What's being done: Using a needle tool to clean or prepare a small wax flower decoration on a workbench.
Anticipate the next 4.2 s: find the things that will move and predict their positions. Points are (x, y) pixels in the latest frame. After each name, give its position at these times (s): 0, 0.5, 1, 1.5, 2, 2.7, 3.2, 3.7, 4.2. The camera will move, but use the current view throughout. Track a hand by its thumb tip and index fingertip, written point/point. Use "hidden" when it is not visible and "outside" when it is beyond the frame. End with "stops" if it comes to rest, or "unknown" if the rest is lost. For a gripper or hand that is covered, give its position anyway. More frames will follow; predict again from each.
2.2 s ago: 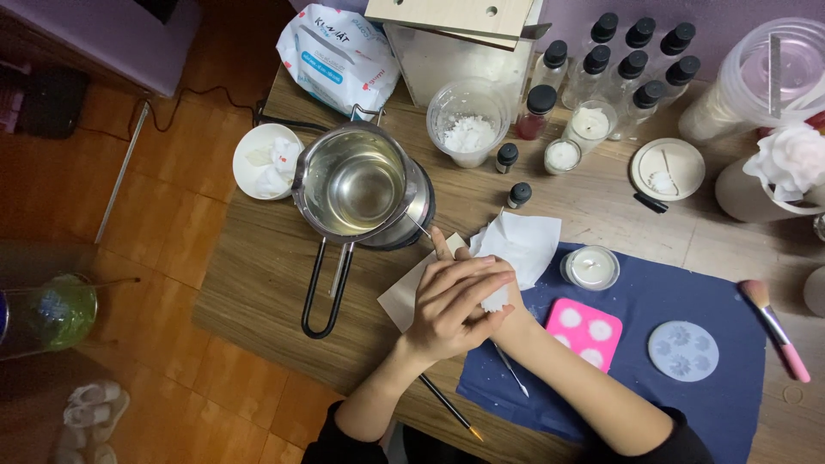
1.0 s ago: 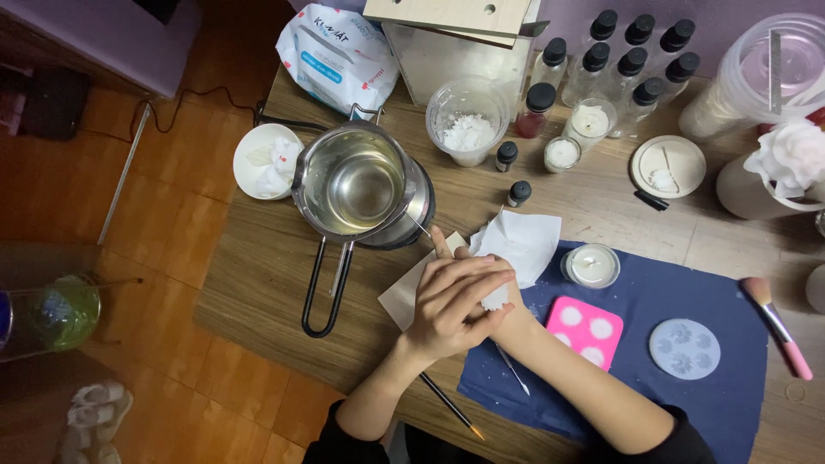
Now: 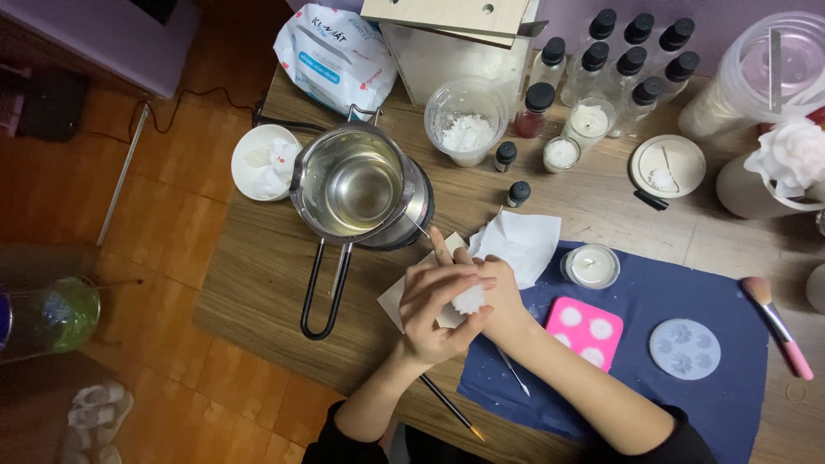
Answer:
small white wax flower: (469, 299) (466, 299) (467, 302) (470, 298) (458, 301) (403, 278) stops
metal needle tool: (424, 231) (423, 232) (424, 232) (423, 231) (435, 224) (452, 301) (447, 297) stops
left hand: (490, 301)/(474, 273) (477, 295)/(467, 273) (488, 301)/(471, 278) (486, 301)/(471, 272) (469, 303)/(453, 282) (418, 285)/(389, 262) stops
right hand: (454, 288)/(428, 240) (456, 288)/(428, 230) (454, 289)/(425, 238) (454, 289)/(427, 241) (469, 273)/(442, 234) (477, 296)/(472, 293) (482, 288)/(469, 292) (477, 293)/(467, 295) (489, 293)/(471, 293)

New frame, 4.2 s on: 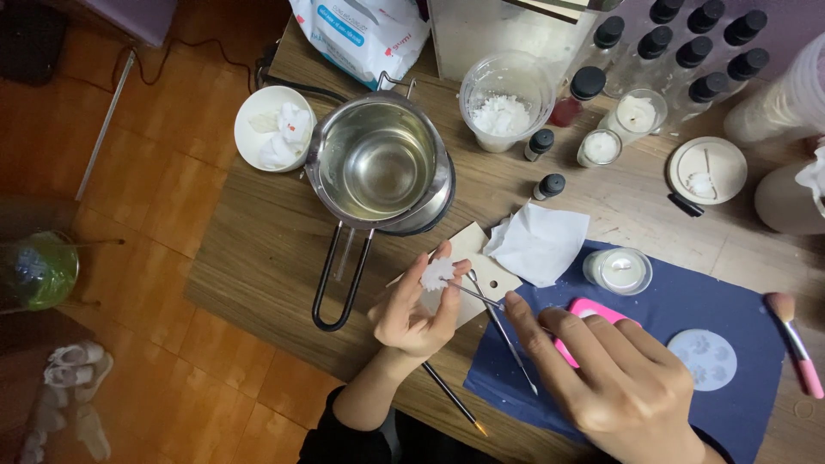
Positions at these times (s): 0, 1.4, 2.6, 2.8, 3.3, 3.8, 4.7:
right hand: (538, 300)/(517, 300) (509, 293)/(514, 296) (515, 304)/(514, 292) (517, 308)/(517, 293) (515, 316)/(527, 312) (511, 319)/(522, 314) (522, 314)/(502, 295)

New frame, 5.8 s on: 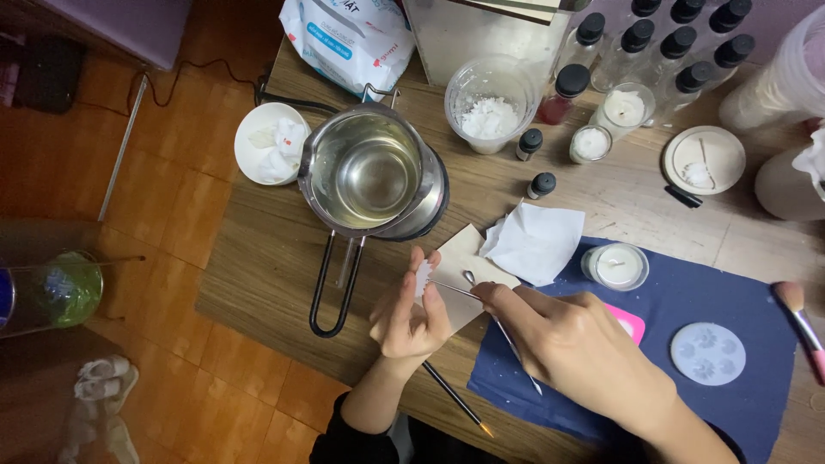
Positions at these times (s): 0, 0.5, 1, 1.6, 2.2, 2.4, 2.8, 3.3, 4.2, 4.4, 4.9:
small white wax flower: (423, 277) (426, 276) (467, 275) (458, 267) (450, 265) (447, 262) (452, 264) (454, 267) (447, 261) (451, 259) (451, 268)
metal needle tool: (467, 294) (475, 294) (564, 257) (520, 262) (515, 266) (519, 264) (517, 266) (517, 265) (613, 332) (632, 349) (443, 225)
white tissue sheet: (535, 241) (535, 241) (530, 251) (521, 239) (524, 246) (522, 245) (520, 249) (528, 241) (516, 221) (521, 230) (545, 236)
left hand: (425, 281)/(408, 272) (431, 279)/(414, 263) (469, 259)/(485, 245) (486, 263)/(485, 261) (483, 261)/(492, 255) (481, 255)/(488, 255) (490, 258)/(489, 272) (493, 261)/(491, 264) (480, 237)/(480, 246) (485, 240)/(481, 241) (473, 267)/(455, 242)
right hand: (518, 311)/(492, 299) (503, 309)/(487, 300) (572, 270)/(567, 255) (559, 281)/(554, 287) (557, 284)/(544, 286) (562, 281)/(550, 285) (558, 277)/(549, 284) (559, 281)/(539, 276) (536, 294)/(515, 260) (544, 288)/(529, 263) (485, 268)/(464, 239)

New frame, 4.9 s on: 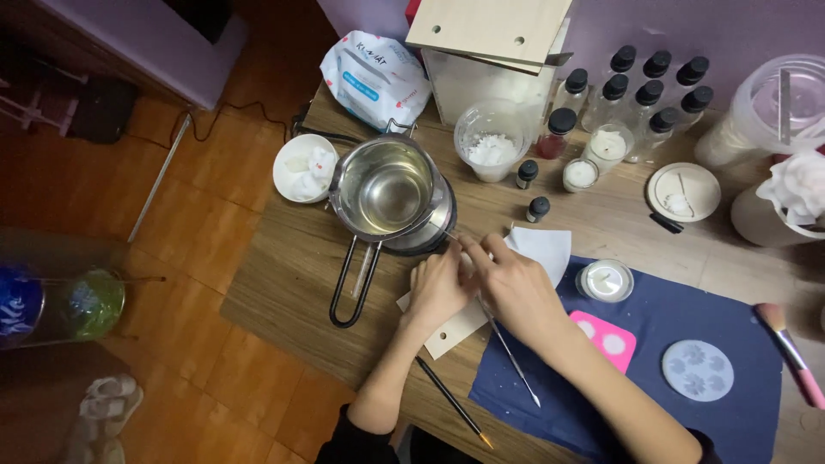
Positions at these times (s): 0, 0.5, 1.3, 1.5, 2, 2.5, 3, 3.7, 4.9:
small white wax flower: (457, 276) (456, 284) (485, 283) (498, 289) (492, 269) (486, 269) stops
left hand: (477, 277)/(462, 256) (477, 291)/(463, 292) (494, 311)/(493, 264) (502, 312)/(503, 273) (500, 279)/(487, 256) (495, 277)/(484, 257) (489, 276)/(480, 255) stops
right hand: (487, 274)/(469, 248) (477, 268)/(457, 229) (462, 288)/(462, 243) (467, 283)/(458, 234) (460, 279)/(480, 273) (458, 279)/(471, 270) (463, 280)/(476, 283) (470, 277)/(479, 287) (453, 277)/(463, 273)

